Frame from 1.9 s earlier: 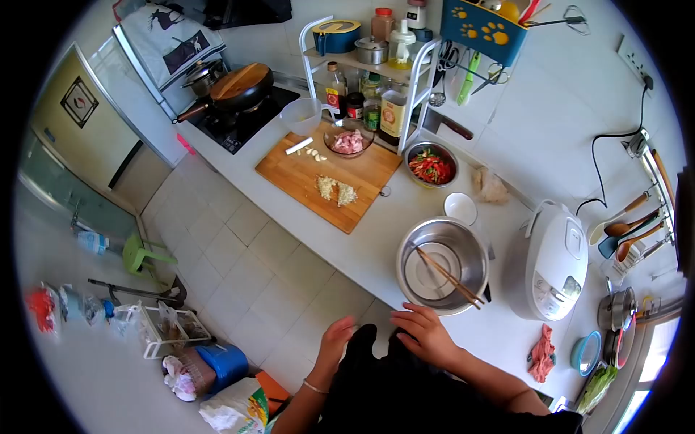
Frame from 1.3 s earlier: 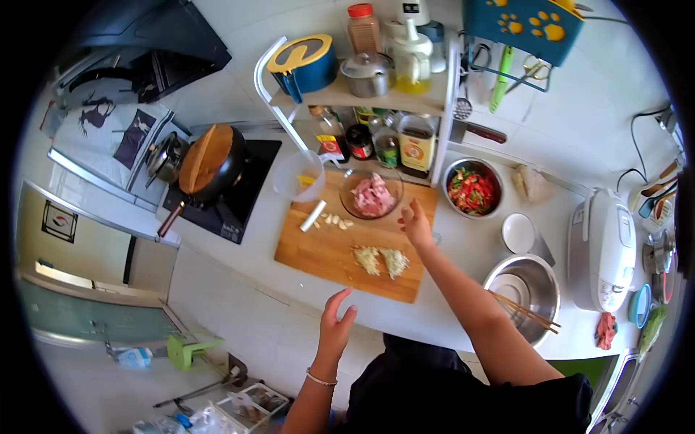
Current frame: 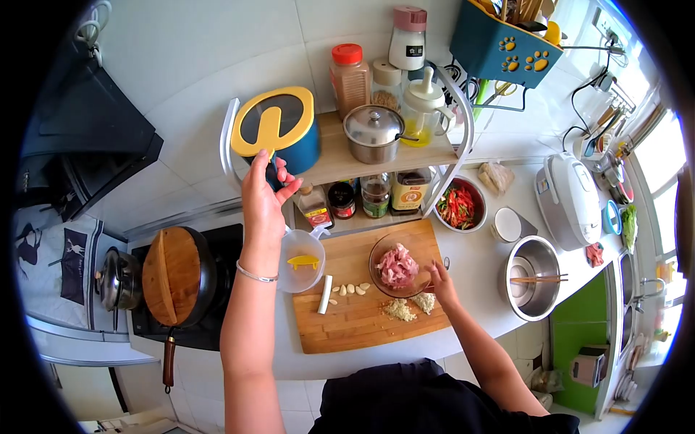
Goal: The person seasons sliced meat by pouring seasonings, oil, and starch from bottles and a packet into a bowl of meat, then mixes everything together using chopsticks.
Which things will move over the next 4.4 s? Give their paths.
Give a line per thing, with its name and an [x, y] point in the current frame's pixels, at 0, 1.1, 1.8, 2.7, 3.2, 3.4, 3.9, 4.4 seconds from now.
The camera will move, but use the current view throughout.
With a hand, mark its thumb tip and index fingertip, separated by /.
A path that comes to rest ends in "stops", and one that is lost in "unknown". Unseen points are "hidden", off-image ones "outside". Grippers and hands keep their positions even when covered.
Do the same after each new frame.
blue seasoning box with yellow lid: [276, 132] [346, 302] [296, 226] [280, 127] stops
clear plastic measuring cup: [299, 260] [299, 260] [299, 260] [299, 260] [252, 266] [259, 272] [266, 303] [258, 238]
left hand: [262, 150]/[279, 162] [352, 366]/[345, 354] [269, 318]/[290, 311] [265, 275]/[249, 266] [248, 290]/[238, 282] [246, 295]/[238, 278] [255, 317]/[240, 315] [249, 242]/[244, 238]
right hand: [430, 268]/[429, 261] [371, 287]/[363, 281] [425, 275]/[419, 260] [344, 228]/[342, 216] [416, 250]/[412, 246] [418, 247]/[413, 244] [406, 270]/[401, 267] [423, 189]/[436, 163]

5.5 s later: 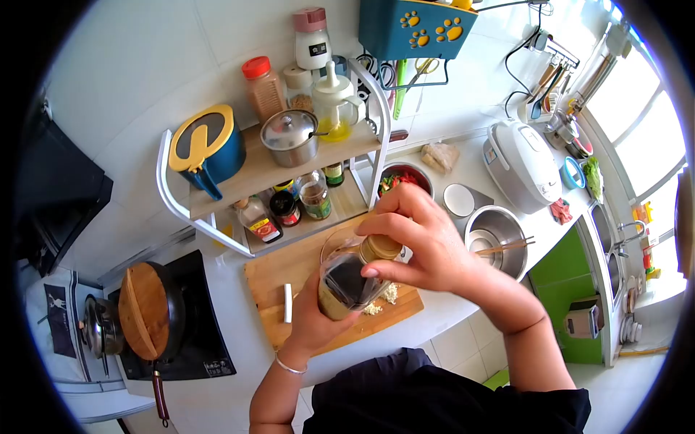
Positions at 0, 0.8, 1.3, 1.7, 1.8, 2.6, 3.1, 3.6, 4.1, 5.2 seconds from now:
large cooking wine bottle with cream label: [350, 282] [316, 302] [329, 308] [314, 302] [315, 301] [323, 297] [321, 298] [319, 297] [319, 297] [373, 300]
left hand: [358, 309]/[324, 259] [339, 325]/[300, 303] [355, 337]/[318, 296] [322, 329]/[292, 295] [321, 328]/[294, 293] [321, 329]/[301, 290] [317, 331]/[300, 289] [314, 332]/[296, 290] [313, 332]/[295, 290] [354, 328]/[343, 274]
right hand: [367, 266]/[371, 220] [328, 342]/[351, 272] [350, 330]/[355, 262] [375, 289]/[380, 262] [378, 282]/[385, 255] [342, 297]/[350, 276] [340, 295]/[346, 277] [338, 296]/[342, 278] [338, 296]/[343, 277] [416, 326]/[392, 283]

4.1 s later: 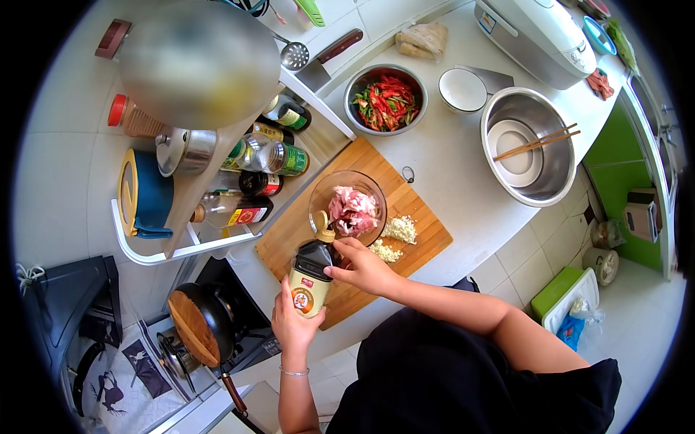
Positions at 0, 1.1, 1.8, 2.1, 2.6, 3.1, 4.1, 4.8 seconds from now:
large cooking wine bottle with cream label: [312, 277] [307, 327] [295, 156] [289, 141] [296, 135] stops
left hand: [322, 311]/[285, 277] [334, 325]/[295, 274] [323, 164]/[294, 162] [307, 154]/[280, 156] [294, 213]/[292, 201] [319, 304]/[319, 299] [324, 319]/[323, 314] [326, 302]/[323, 297]
right hand: [328, 272]/[334, 243] [329, 397]/[277, 351] [265, 160]/[267, 139] [288, 157]/[294, 124] [324, 154]/[316, 145] [406, 226]/[405, 217] [400, 240]/[394, 232] [350, 217]/[337, 214]

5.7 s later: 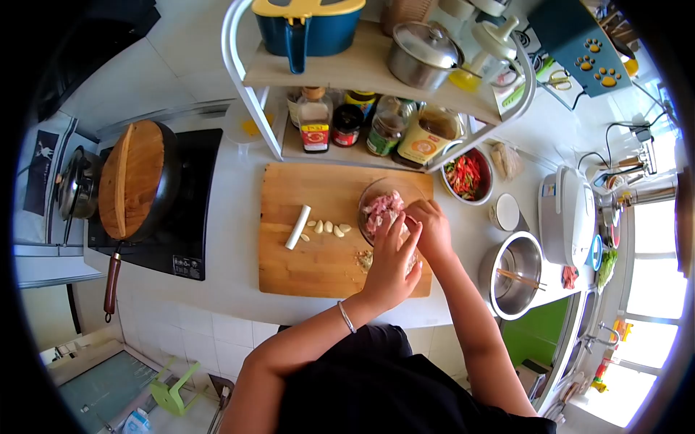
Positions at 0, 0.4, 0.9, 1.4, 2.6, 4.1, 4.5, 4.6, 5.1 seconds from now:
sauce bottle with red and yellow label: [315, 120] [313, 119] [264, 166] stops
slim dark soy sauce bottle: [294, 109] [294, 109] [294, 109] [292, 112] [388, 268] hidden [344, 238] stops
left hand: [417, 261]/[421, 224] [325, 133]/[283, 116] [287, 175]/[254, 161] [273, 184]/[236, 165] [369, 303]/[377, 248] unknown
right hand: [407, 218]/[405, 216] [408, 223]/[410, 220] [310, 133]/[316, 92] [291, 122]/[303, 99] [446, 192]/[430, 232] [426, 218]/[430, 207] stops

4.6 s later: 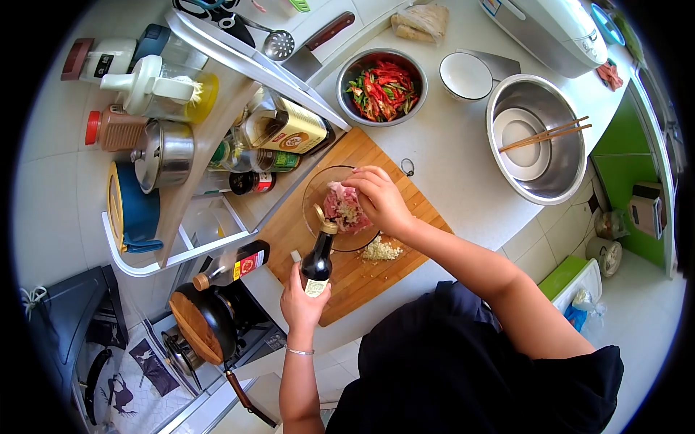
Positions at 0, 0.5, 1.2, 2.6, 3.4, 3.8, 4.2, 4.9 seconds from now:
sauce bottle with red and yellow label: [235, 265] [235, 265] [235, 265] [234, 265] [226, 233] [224, 222] stops
slim dark soy sauce bottle: [318, 266] [317, 266] [315, 277] [220, 206] stops
clear oil bottle with green cap: [256, 156] [256, 156] [256, 156] [256, 156] [256, 156] [260, 164] [262, 204] [292, 272]
left hand: [328, 286]/[299, 261] [327, 285]/[299, 261] [338, 289]/[314, 260] [251, 258]/[233, 263] [242, 227]/[229, 230] [245, 221]/[226, 231] [275, 208]/[233, 212] [297, 297]/[271, 261]
right hand: [359, 192]/[348, 183] [357, 198]/[342, 186] [324, 242]/[304, 222] [286, 240]/[274, 224] [262, 217]/[249, 206] [234, 176]/[220, 150] [225, 245]/[208, 232] [288, 266]/[260, 268]

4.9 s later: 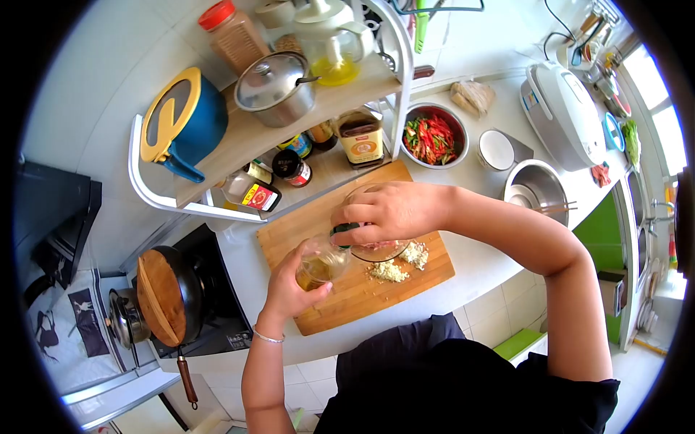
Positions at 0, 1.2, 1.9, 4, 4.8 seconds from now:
clear oil bottle with green cap: [321, 263] [333, 250] hidden hidden [533, 282]
pink and blue cleaning cloth: [601, 174] [601, 174] [601, 174] hidden [563, 258]
left hand: [330, 286]/[316, 243] [338, 270]/[328, 234] unknown
right hand: [367, 242]/[342, 235] [410, 221]/[408, 201] [410, 219]/[410, 200] unknown

